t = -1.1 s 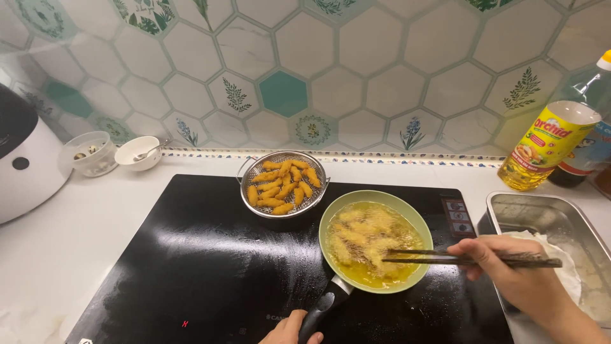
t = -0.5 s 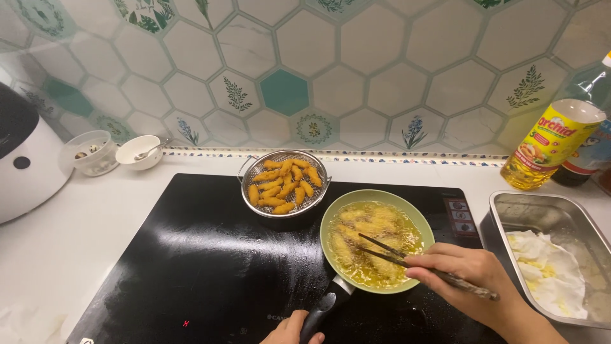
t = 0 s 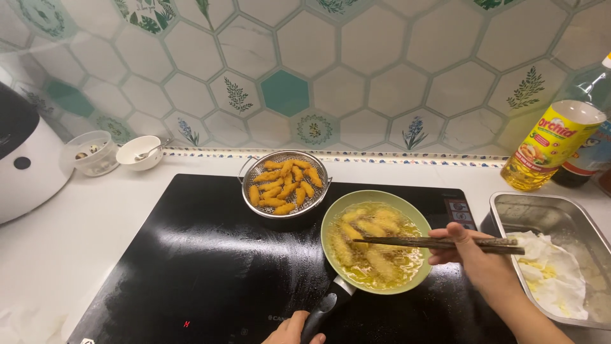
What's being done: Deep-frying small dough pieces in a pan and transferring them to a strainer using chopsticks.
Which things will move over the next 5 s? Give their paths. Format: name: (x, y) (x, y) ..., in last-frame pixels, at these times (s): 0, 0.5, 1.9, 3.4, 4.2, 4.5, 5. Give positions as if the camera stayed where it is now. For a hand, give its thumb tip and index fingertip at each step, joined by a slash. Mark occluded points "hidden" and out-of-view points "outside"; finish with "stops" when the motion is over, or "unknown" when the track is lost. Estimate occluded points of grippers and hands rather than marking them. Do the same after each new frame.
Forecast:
dark wooden chopsticks: (439, 244) (434, 259) (456, 267) (450, 236) (411, 230) (432, 205) (449, 216)
left hand: (321, 337)/(308, 319) (322, 336)/(309, 318) (323, 336)/(310, 318) (322, 334)/(306, 314) (313, 318)/(308, 315) (313, 320)/(306, 316) (320, 329)/(306, 314)
right hand: (454, 228)/(432, 236) (435, 251)/(424, 248) (476, 251)/(451, 260) (475, 214)/(447, 231) (398, 241)/(390, 225) (444, 180)/(428, 200) (457, 201)/(442, 209)

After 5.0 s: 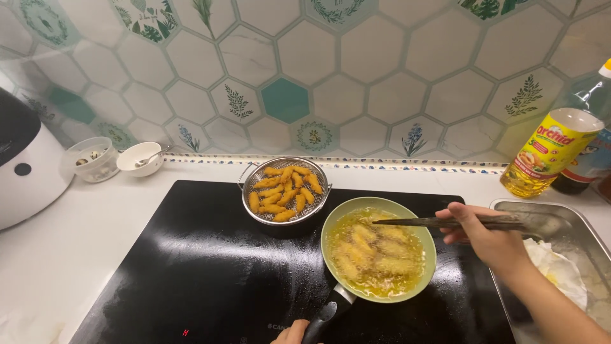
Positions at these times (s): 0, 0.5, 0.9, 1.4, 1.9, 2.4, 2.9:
dark wooden chopsticks: (449, 223) (465, 240) (478, 244) (471, 256) (459, 268) (474, 247) (466, 300)
right hand: (456, 208)/(442, 216) (476, 229)/(463, 230) (476, 242)/(466, 238) (465, 248)/(459, 252) (447, 271)/(443, 260) (492, 228)/(466, 240) (450, 315)/(445, 300)

